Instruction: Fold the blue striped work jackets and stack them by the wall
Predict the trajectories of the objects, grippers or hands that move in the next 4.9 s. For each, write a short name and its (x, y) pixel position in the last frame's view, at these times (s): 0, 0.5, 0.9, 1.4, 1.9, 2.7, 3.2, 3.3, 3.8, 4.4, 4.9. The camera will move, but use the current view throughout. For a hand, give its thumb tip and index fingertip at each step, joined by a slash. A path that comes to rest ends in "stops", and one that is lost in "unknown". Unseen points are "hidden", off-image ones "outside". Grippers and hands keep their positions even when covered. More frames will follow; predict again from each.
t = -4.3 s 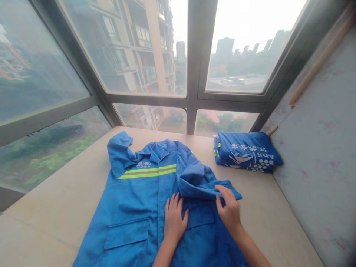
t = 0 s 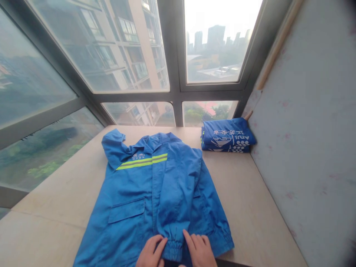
blue work jacket with yellow stripes: (153, 199) (152, 202) (152, 203) (152, 204) (152, 203) (151, 200) (152, 199) (153, 199) (153, 197) (159, 191) (162, 186)
left hand: (159, 252)/(168, 239) (165, 247)/(168, 239) (171, 247)/(174, 240) (164, 246)/(165, 240) (165, 248)/(161, 238) (202, 240)/(200, 223) (207, 244)/(205, 240) (204, 241)/(203, 245) (185, 192)/(184, 180) (171, 177)/(173, 175) (148, 138)/(146, 138)
right hand: (181, 262)/(182, 232) (193, 243)/(191, 219) (179, 242)/(187, 212) (191, 246)/(186, 218) (199, 254)/(197, 253) (213, 224)/(213, 209) (222, 230)/(222, 221) (223, 230)/(224, 220) (193, 176)/(190, 168) (202, 177)/(200, 169) (203, 178)/(200, 169)

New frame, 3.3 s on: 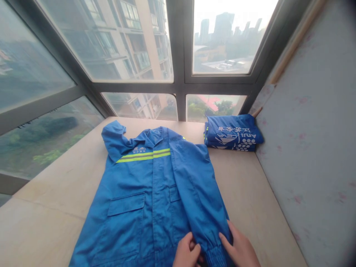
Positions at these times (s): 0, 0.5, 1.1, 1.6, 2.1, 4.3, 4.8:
blue work jacket with yellow stripes: (152, 194) (152, 192) (158, 186) (161, 181) (161, 179) (161, 172) (160, 171)
left hand: (204, 239)/(201, 243) (186, 189)/(184, 176) (171, 172)/(173, 170) (148, 132)/(146, 131) (141, 141)/(142, 138) (146, 139)/(147, 138) (149, 130)/(149, 129)
right hand: (223, 228)/(224, 219) (194, 173)/(192, 165) (203, 174)/(201, 166) (204, 175)/(202, 166) (204, 176)/(202, 167) (161, 149)/(158, 144) (160, 149)/(159, 144)

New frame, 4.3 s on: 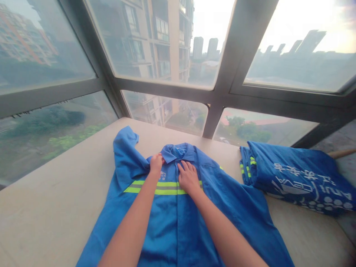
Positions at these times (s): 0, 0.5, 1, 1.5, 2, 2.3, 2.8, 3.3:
left hand: (164, 156)/(165, 153) (169, 144)/(169, 142) (173, 136)/(174, 133) (172, 141)/(173, 133) (184, 141)/(184, 130) (172, 148)/(171, 145) (159, 152)/(158, 154) (172, 146)/(174, 146)

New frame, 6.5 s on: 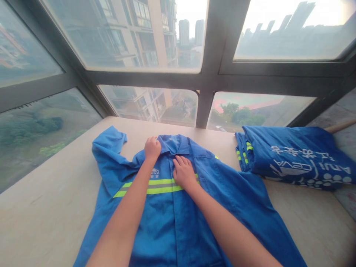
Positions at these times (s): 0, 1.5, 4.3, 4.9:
blue work jacket with yellow stripes: (174, 206) (174, 208) (174, 212) (172, 214)
left hand: (157, 142)/(158, 138) (175, 168)/(174, 157) (67, 161)/(74, 158) (1, 217)/(30, 190)
right hand: (174, 169)/(172, 161) (180, 152)/(180, 145) (181, 170)/(181, 160) (181, 170)/(181, 161)

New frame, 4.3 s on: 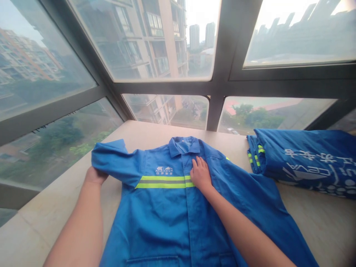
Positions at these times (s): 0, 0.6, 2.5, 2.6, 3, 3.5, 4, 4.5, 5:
blue work jacket with yellow stripes: (187, 207) (186, 208) (189, 234) (192, 225) (192, 227) (190, 218) (196, 239) outside outside
left hand: (104, 156)/(108, 154) (66, 193)/(81, 176) unknown
right hand: (194, 169)/(193, 160) (194, 169)/(193, 160) outside unknown

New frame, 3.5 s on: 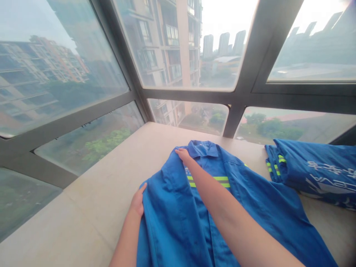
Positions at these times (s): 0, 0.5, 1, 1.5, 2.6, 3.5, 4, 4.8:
blue work jacket with yellow stripes: (209, 215) (216, 234) (223, 265) outside (210, 239) (217, 240) (212, 229) (188, 230)
left hand: (150, 185)/(155, 184) (150, 192)/(152, 189) outside/(150, 262) unknown
right hand: (177, 159)/(179, 156) (207, 233)/(206, 216) outside outside (247, 229)/(246, 213) outside (282, 186)/(272, 185) (209, 183)/(205, 173)

